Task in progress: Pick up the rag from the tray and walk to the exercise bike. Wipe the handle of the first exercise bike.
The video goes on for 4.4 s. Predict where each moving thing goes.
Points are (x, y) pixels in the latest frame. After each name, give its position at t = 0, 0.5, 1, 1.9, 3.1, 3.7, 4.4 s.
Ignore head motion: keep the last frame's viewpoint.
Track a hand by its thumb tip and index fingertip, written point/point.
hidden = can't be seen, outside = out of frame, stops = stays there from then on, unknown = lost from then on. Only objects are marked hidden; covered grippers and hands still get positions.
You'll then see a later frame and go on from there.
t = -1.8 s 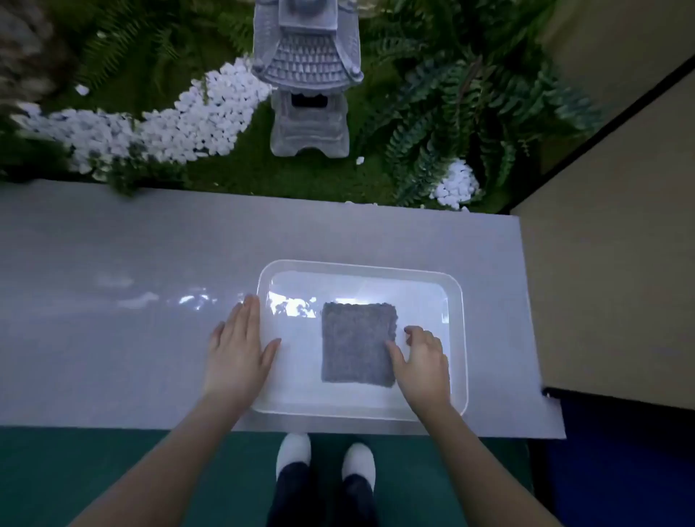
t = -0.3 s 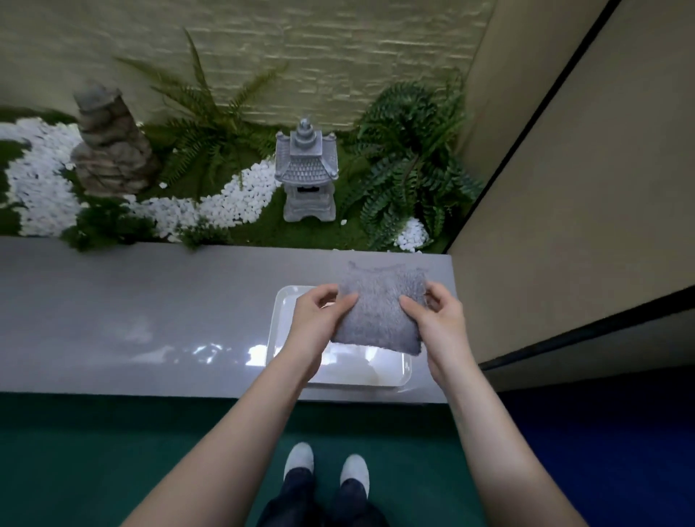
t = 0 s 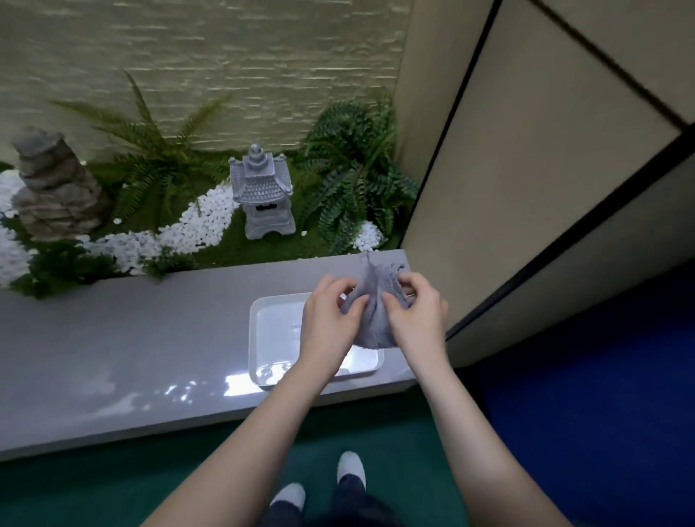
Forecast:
gray rag: (376, 304) (419, 371) outside hidden hidden hidden hidden
left hand: (363, 295)/(365, 293) (403, 425)/(418, 395) outside unknown
right hand: (387, 292)/(392, 279) (400, 366)/(422, 364) outside unknown

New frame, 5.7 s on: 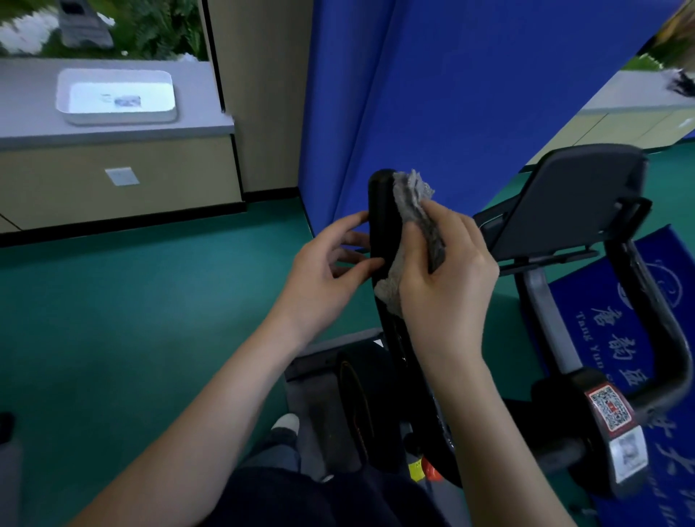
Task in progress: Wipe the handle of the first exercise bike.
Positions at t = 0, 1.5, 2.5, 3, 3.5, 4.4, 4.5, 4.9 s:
gray rag: (410, 234) (398, 217) (393, 231) (355, 259) (385, 258) (431, 325) (426, 312) (435, 346)
left hand: (381, 262)/(374, 211) (377, 265)/(372, 223) (390, 293)/(375, 264) (362, 309)/(354, 287) (378, 300)/(365, 268) (391, 310)/(378, 257) stops
right hand: (419, 221)/(425, 196) (399, 212)/(397, 197) (392, 223)/(390, 207) (359, 260)/(350, 258) (387, 258)/(381, 242) (431, 303)/(420, 289) (424, 292)/(413, 277) (416, 315)/(396, 318)

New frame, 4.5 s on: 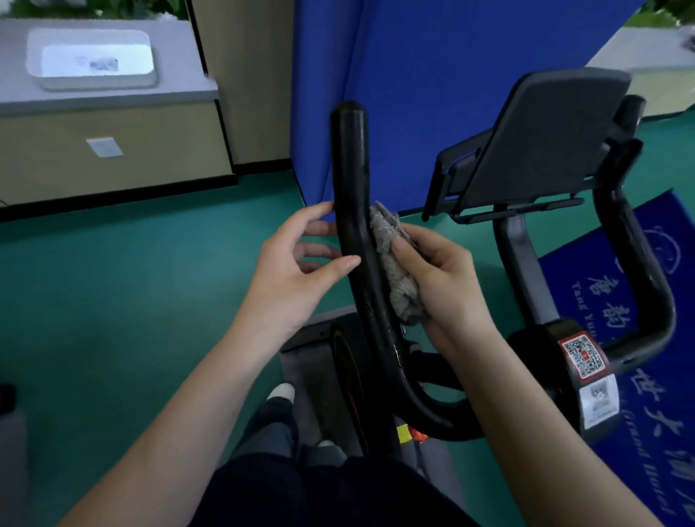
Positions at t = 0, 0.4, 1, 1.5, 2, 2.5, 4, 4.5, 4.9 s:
gray rag: (395, 264) (405, 299) (404, 297) (366, 271) (368, 310) (401, 314) (421, 352) (403, 384) (466, 411)
left hand: (356, 260)/(342, 203) (352, 261)/(340, 204) (348, 255)/(339, 204) (345, 299)/(346, 265) (375, 353)/(365, 314) (335, 258)/(342, 210) (367, 296)/(382, 270) (370, 294)/(378, 268) (419, 360)/(419, 339)
right hand: (393, 243)/(382, 227) (385, 267)/(366, 272) (393, 277)/(383, 262) (362, 272)/(344, 257) (370, 311)/(350, 299) (403, 299)/(390, 283) (416, 346)/(406, 330) (394, 378)/(387, 364) (465, 415)/(459, 397)

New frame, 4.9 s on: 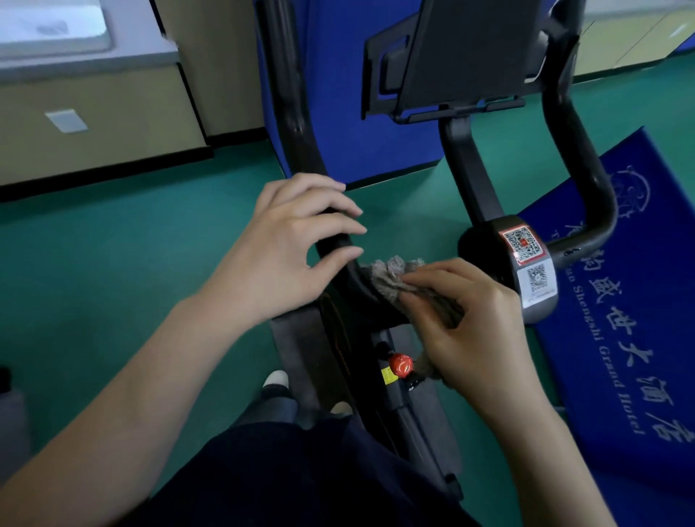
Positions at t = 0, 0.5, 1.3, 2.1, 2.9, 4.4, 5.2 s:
gray rag: (407, 289) (377, 266) (475, 263) (492, 303) (475, 320) (354, 335) (319, 268)
left hand: (360, 244)/(362, 229) (332, 228)/(338, 205) (344, 227)/(338, 208) (336, 226)/(338, 207) (347, 227)/(336, 209) (335, 217)/(337, 207) (319, 212)/(342, 203)
right hand: (406, 293)/(401, 278) (361, 232)/(354, 241) (471, 262)/(463, 248) (503, 305)/(504, 296) (490, 319)/(494, 314) (378, 335)/(390, 347) (326, 267)/(332, 266)

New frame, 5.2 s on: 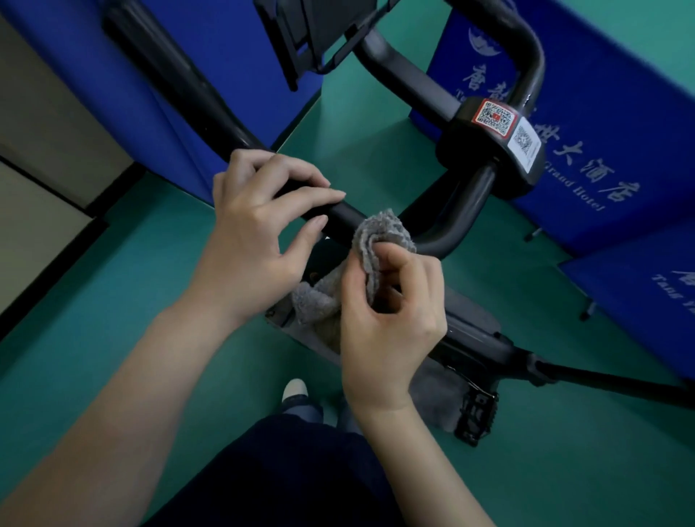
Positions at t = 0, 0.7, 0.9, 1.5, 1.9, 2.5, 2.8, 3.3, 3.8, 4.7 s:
gray rag: (361, 261) (429, 281) (452, 247) (484, 208) (516, 176) (555, 108) (531, 103) (553, 65) (554, 60) (532, 74)
left hand: (324, 212)/(337, 189) (325, 218)/(334, 190) (327, 219)/(334, 190) (339, 206)/(333, 191) (423, 164)/(409, 150) (535, 122)/(488, 103) (525, 110)/(483, 98) (550, 100)/(505, 108) (546, 108)/(495, 108) (556, 91)/(494, 99)
right hand: (365, 255)/(371, 251) (444, 269)/(449, 261) (463, 247)/(468, 239) (490, 198)/(492, 184) (518, 169)/(522, 156) (552, 91)/(548, 77) (528, 102)/(527, 87) (551, 57)/(551, 46) (546, 54)/(542, 41) (502, 62)/(494, 64)

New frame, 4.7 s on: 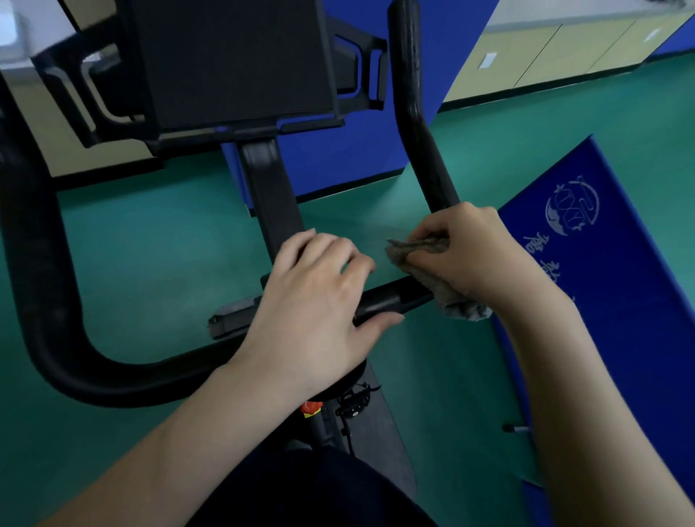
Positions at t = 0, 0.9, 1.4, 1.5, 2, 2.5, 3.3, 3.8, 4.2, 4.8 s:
gray rag: (434, 277) (405, 328) (390, 332) (398, 331) (413, 323) (367, 342) (456, 299) (479, 260) (485, 216) (467, 191)
left hand: (404, 314)/(362, 276) (387, 300)/(390, 287) (379, 295)/(388, 284) (379, 296)/(388, 283) (376, 297)/(388, 285) (375, 296)/(388, 286) (441, 300)/(438, 264) (434, 294)/(438, 262) (437, 294)/(439, 262) (436, 296)/(437, 267)
right hand: (406, 246)/(404, 242) (411, 332)/(423, 325) (382, 339)/(399, 333) (395, 332)/(414, 330) (423, 316)/(440, 314) (376, 321)/(374, 310) (466, 293)/(477, 284) (479, 254)/(482, 239) (481, 210)/(489, 196) (464, 179)/(472, 166)

